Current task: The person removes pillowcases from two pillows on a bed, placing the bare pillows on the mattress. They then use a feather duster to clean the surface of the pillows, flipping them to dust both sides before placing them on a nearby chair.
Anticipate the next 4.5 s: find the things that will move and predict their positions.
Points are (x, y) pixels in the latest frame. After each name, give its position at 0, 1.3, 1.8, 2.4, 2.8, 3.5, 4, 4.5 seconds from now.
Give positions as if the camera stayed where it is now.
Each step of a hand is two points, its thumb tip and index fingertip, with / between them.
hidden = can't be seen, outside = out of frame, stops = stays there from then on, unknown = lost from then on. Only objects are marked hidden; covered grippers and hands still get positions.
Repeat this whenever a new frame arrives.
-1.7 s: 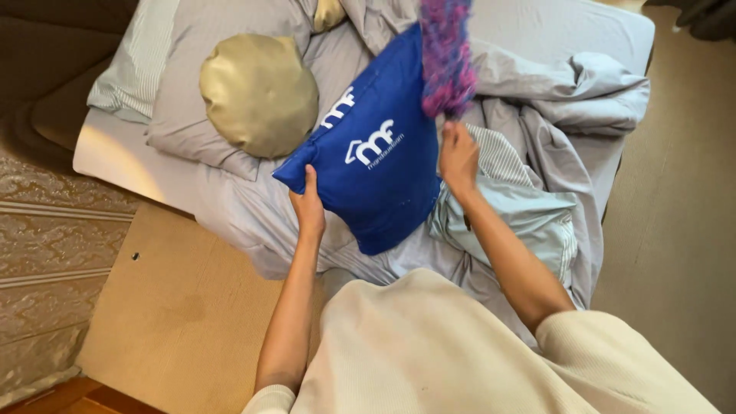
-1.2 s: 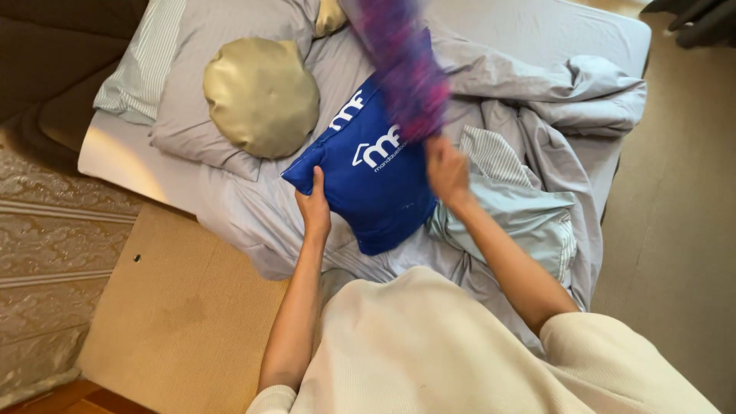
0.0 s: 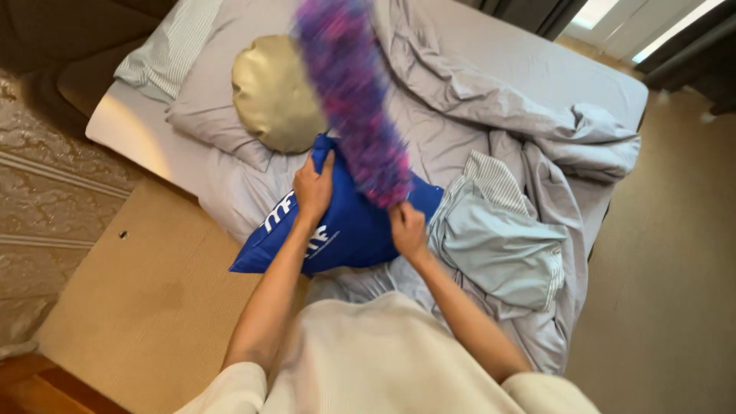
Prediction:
blue pillow with white logo: (343, 224) (341, 216) (330, 213) (330, 212) (355, 194) (366, 188) (364, 206) (361, 200)
purple and pink feather duster: (362, 132) (438, 257) (433, 229) (447, 237) (462, 228) (433, 222) (400, 212) (378, 206)
left hand: (333, 151)/(327, 157) (284, 147)/(290, 153) (274, 148)/(280, 154) (286, 132)/(300, 143) (287, 126)/(269, 122) (329, 207)/(316, 181) (310, 213)/(278, 187) (299, 178)/(274, 171)
right hand: (394, 202)/(392, 207) (413, 287)/(406, 287) (421, 260)/(416, 266) (435, 268)/(430, 272) (438, 260)/(429, 259) (427, 253)/(423, 262) (410, 255)/(409, 261) (390, 257)/(387, 260)

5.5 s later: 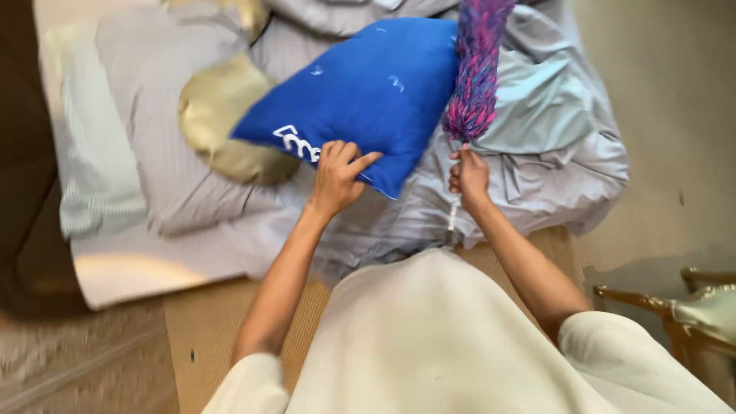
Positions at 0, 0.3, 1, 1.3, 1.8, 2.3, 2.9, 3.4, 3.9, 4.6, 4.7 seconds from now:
blue pillow with white logo: (362, 101) (385, 151) (390, 146) (375, 146) (381, 139) (389, 110) (395, 129) (394, 117) (382, 107) (328, 188) (342, 199)
purple and pink feather duster: (475, 86) (404, 161) (517, 77) (361, 203) (354, 129) (360, 108) (360, 101) (414, 52) (506, 83) (388, 58) (403, 69)
left hand: (364, 180)/(380, 163) (355, 236)/(353, 233) (362, 206)/(339, 204) (338, 215)/(326, 225) (286, 192)/(291, 196) (321, 154)/(313, 146) (360, 131)/(346, 130) (369, 125)/(351, 132) (345, 128)/(336, 151) (250, 203)/(197, 177) (255, 200)/(229, 187)
right hand: (468, 149)/(454, 161) (442, 192)/(443, 199) (510, 113)/(502, 122) (420, 200)/(420, 204) (395, 151)/(397, 161) (400, 140)/(400, 148) (412, 103)/(416, 113) (443, 88)/(443, 97) (471, 102)/(473, 124) (423, 158)/(415, 158) (429, 158)/(424, 162)

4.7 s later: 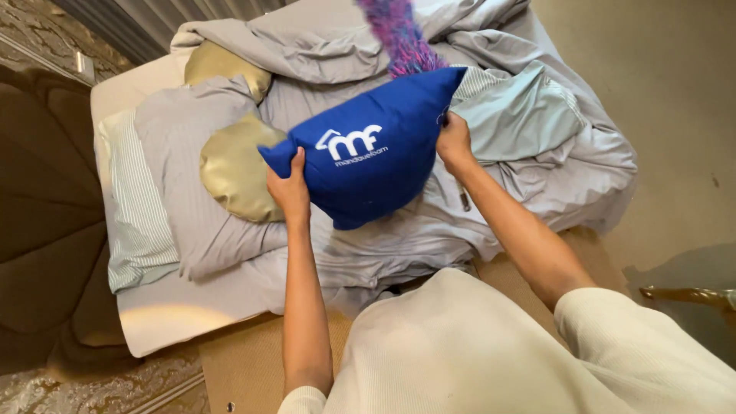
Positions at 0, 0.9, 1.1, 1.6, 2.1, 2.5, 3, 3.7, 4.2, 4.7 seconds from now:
blue pillow with white logo: (370, 152) (336, 154) (357, 145) (349, 154) (329, 158) (336, 161) (323, 171) (312, 183) (355, 146) (312, 176)
purple and pink feather duster: (405, 46) (419, 57) (302, 167) (367, 69) (336, 111) (359, 109) (339, 114) (415, 67) (244, 93) (371, 90)
left hand: (304, 145)/(283, 144) (254, 176)/(255, 177) (270, 179)/(262, 173) (331, 154)/(291, 143) (305, 96)/(292, 102) (280, 149)/(287, 158) (276, 176)/(279, 177) (203, 213)/(217, 200) (303, 175)/(280, 161) (243, 191)/(250, 199)
right hand: (438, 116)/(434, 121) (430, 125)/(432, 138) (381, 174)/(383, 175) (406, 139)/(401, 147) (403, 167)/(406, 177) (398, 153)/(399, 160) (380, 149)/(382, 157) (405, 97)/(408, 113) (324, 161)/(334, 156) (399, 153)/(404, 162)

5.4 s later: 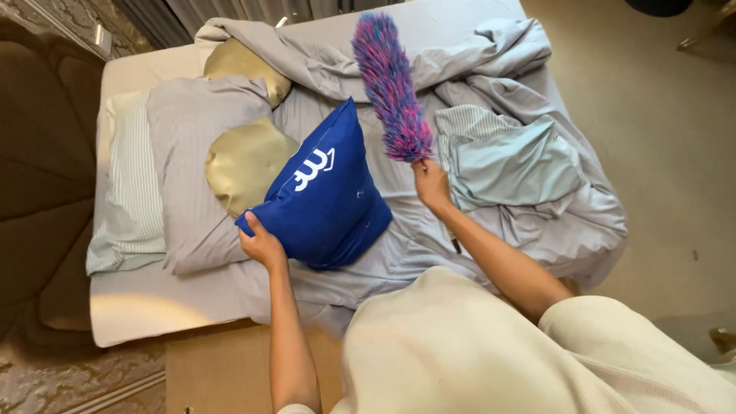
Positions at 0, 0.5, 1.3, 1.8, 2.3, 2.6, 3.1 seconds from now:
blue pillow with white logo: (322, 193) (359, 172) (615, 293) outside outside outside outside
purple and pink feather duster: (397, 103) (424, 167) (425, 167) (425, 167) hidden hidden hidden
left hand: (251, 207)/(254, 215) (292, 182)/(297, 191) (614, 235)/(570, 193) (666, 327)/(661, 301) outside outside outside
right hand: (417, 162)/(415, 167) (399, 202)/(424, 164) (641, 342)/(621, 331) outside outside outside outside

